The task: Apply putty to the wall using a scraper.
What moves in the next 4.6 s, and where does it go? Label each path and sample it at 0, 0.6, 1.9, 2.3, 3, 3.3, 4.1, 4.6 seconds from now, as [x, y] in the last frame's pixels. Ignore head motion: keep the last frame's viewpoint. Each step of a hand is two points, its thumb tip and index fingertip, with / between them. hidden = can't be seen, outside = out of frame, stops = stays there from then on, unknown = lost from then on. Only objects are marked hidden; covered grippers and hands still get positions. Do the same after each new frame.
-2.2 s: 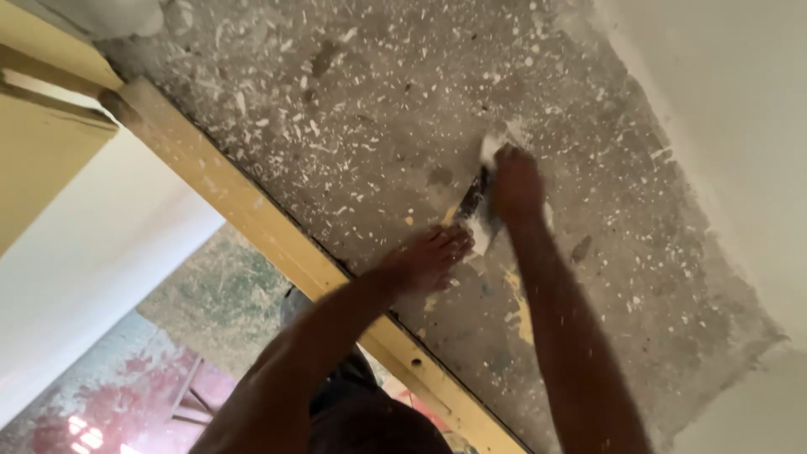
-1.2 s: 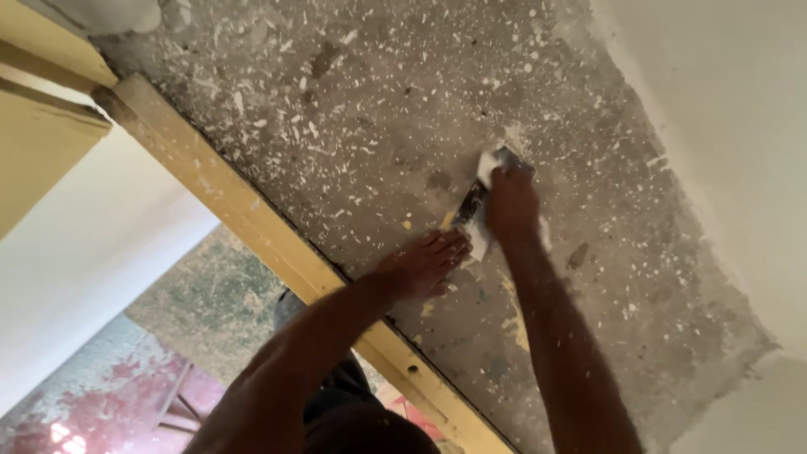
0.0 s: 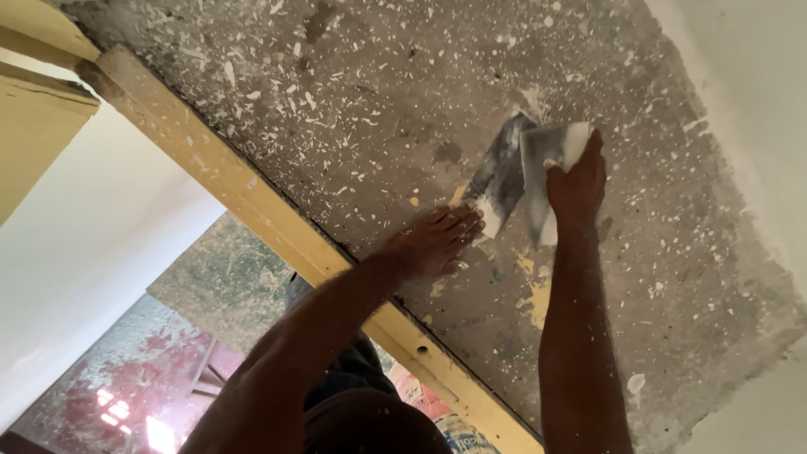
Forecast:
steel scraper blade with white putty patches: [547, 177] [556, 170] [536, 173] [543, 143] [540, 147] [553, 145] [548, 245] [468, 421]
left hand: [459, 266]/[480, 223] [458, 265]/[479, 223] [457, 266]/[477, 222] [455, 267]/[475, 225] [453, 269]/[473, 227] [451, 266]/[472, 225] [444, 264]/[464, 226] [452, 207]/[462, 194]
right hand: [548, 166]/[596, 130] [532, 164]/[588, 129] [524, 158]/[576, 125] [529, 133]/[591, 103] [520, 131]/[576, 94] [525, 134]/[580, 104] [537, 226]/[595, 205] [493, 400]/[504, 399]

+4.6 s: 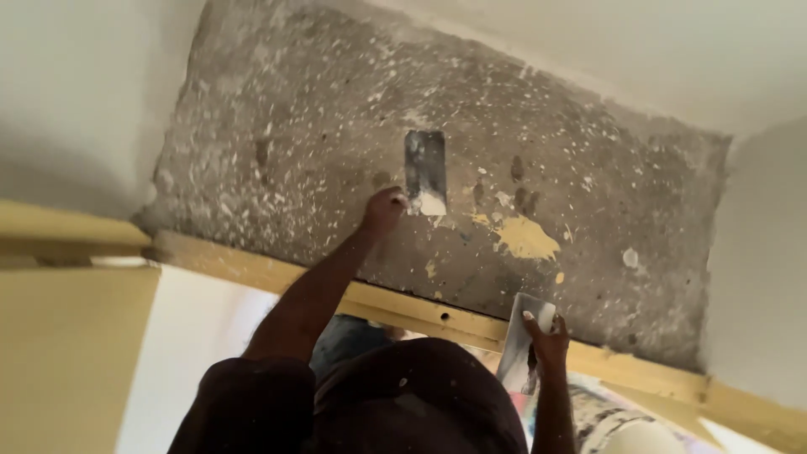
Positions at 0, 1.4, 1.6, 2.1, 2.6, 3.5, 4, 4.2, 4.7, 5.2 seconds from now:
dark steel putty scraper blade: [426, 172] [416, 195] [416, 195] [408, 192] [396, 156] [426, 185] stops
steel scraper blade with white putty patches: [523, 342] [506, 349] [505, 349] [503, 352] [510, 351] [474, 242] [454, 219] [455, 209] stops
left hand: [404, 202]/[407, 192] [417, 171]/[445, 178] [419, 174]/[449, 183] [431, 176]/[440, 182] [397, 157]/[387, 133] [413, 245]/[419, 213] [413, 251]/[424, 221] stops
right hand: [526, 311]/[540, 309] [508, 323]/[538, 326] [508, 325]/[538, 325] [509, 329]/[541, 331] [513, 327]/[539, 327] [467, 246]/[467, 232] [431, 216]/[428, 194] [434, 202]/[436, 184] stops

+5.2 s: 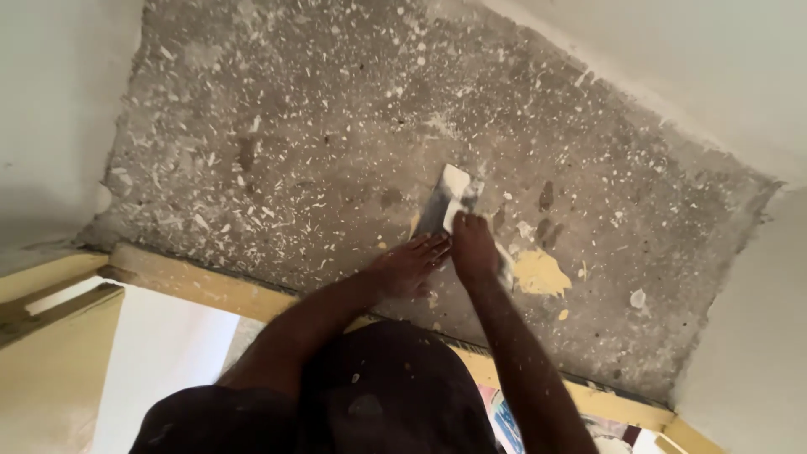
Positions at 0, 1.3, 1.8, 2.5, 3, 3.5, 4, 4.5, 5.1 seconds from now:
steel scraper blade with white putty patches: [480, 243] [481, 229] [479, 202] [470, 215] [488, 204] [474, 214] [476, 209] [482, 229] [504, 271]
right hand: [459, 234]/[462, 213] [458, 217]/[456, 206] [457, 198]/[457, 186] [445, 214]/[445, 197] [464, 201]/[464, 185] [449, 203]/[450, 192] [453, 200]/[455, 188] [464, 217]/[467, 206] [512, 247]/[520, 244]

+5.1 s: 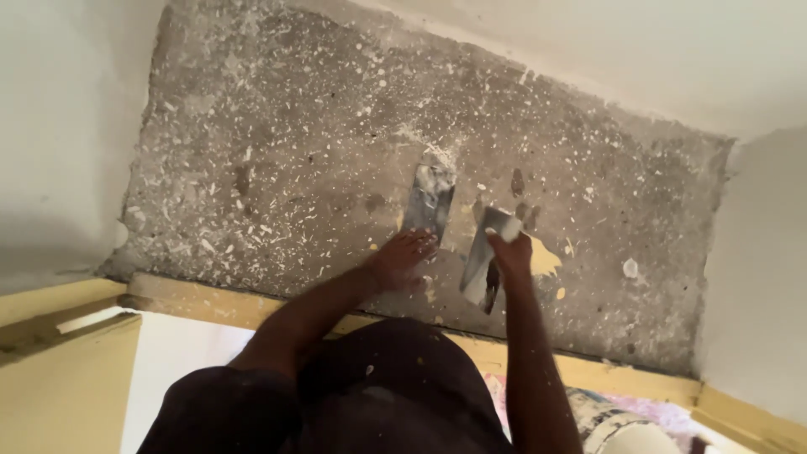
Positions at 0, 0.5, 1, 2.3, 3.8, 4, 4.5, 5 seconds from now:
dark steel putty scraper blade: [429, 204] [446, 208] [446, 208] [450, 223] [426, 226] [499, 183] [550, 291] [479, 267]
steel scraper blade with white putty patches: [488, 259] [435, 254] [418, 238] [412, 253] [277, 210] [301, 220] [445, 217] [438, 207]
left hand: [425, 280]/[434, 244] [415, 265]/[404, 246] [403, 249]/[392, 234] [397, 263]/[388, 245] [262, 237]/[262, 224] [287, 247]/[272, 232] [417, 241]/[407, 214] [429, 291]/[435, 254]
right hand: [490, 234]/[498, 232] [480, 234]/[467, 226] [446, 245]/[449, 245] [446, 243]/[459, 236] [427, 238]/[430, 228] [500, 202]/[508, 189] [544, 280]/[542, 273] [450, 254]/[440, 238]

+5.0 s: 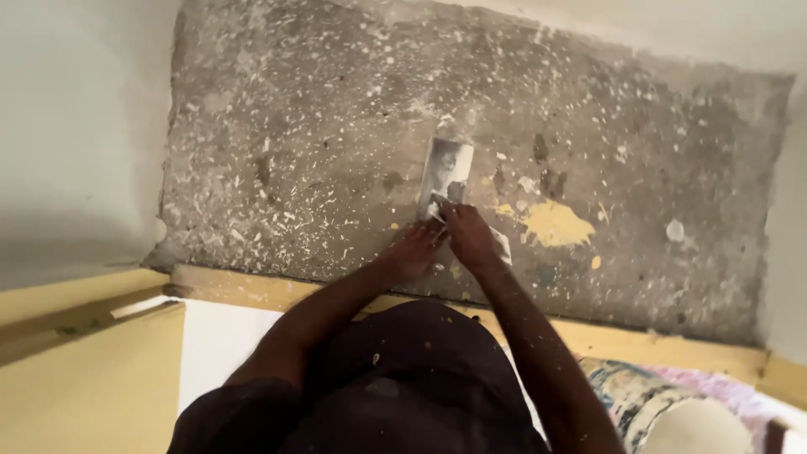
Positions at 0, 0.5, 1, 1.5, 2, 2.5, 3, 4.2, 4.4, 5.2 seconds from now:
dark steel putty scraper blade: [483, 236] [478, 203] [481, 220] [489, 210] [494, 206] [497, 215] [504, 196] [500, 198] [491, 210] [461, 209]
steel scraper blade with white putty patches: [445, 180] [445, 173] [443, 174] [438, 178] [442, 176] [439, 176] [444, 175] [440, 169] [437, 173] [427, 160]
left hand: [440, 266]/[445, 228] [441, 268]/[446, 230] [439, 267]/[445, 229] [435, 266]/[444, 228] [434, 262]/[444, 224] [433, 264]/[442, 225] [437, 264]/[445, 223] [436, 264]/[443, 219] [435, 263]/[441, 219] [462, 258]/[448, 203]
right hand: [458, 227]/[446, 211] [450, 194]/[447, 181] [450, 207]/[453, 193] [455, 197]/[457, 181] [480, 204]/[468, 192] [470, 206]/[462, 186] [475, 187]/[464, 171] [466, 192]/[462, 178] [459, 197]/[456, 185] [467, 196]/[473, 180]

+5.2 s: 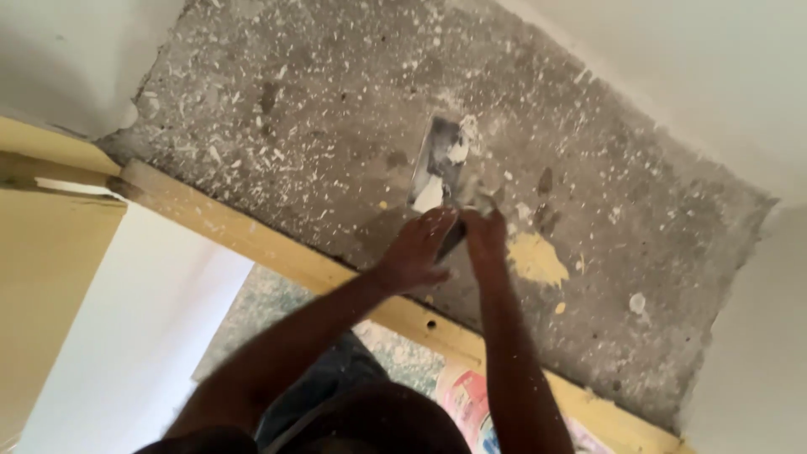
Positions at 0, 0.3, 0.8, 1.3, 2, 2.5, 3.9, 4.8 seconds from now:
dark steel putty scraper blade: [459, 227] [411, 224] [379, 180] [374, 180] [375, 161] [377, 156] [396, 160] [416, 139]
steel scraper blade with white putty patches: [440, 164] [440, 164] [444, 163] [441, 169] [447, 180] [446, 178] [457, 172] [472, 186]
left hand: [449, 277]/[452, 218] [401, 215]/[415, 191] [428, 201]/[439, 189] [426, 191]/[432, 178] [424, 172]/[434, 158] [421, 175]/[431, 165] [442, 181]/[446, 172] [456, 179]/[455, 172]
right hand: [471, 216]/[480, 202] [426, 234]/[429, 217] [411, 242]/[430, 211] [403, 242]/[424, 218] [408, 241]/[429, 217] [407, 240]/[429, 217] [400, 246]/[435, 214] [412, 229]/[452, 193]

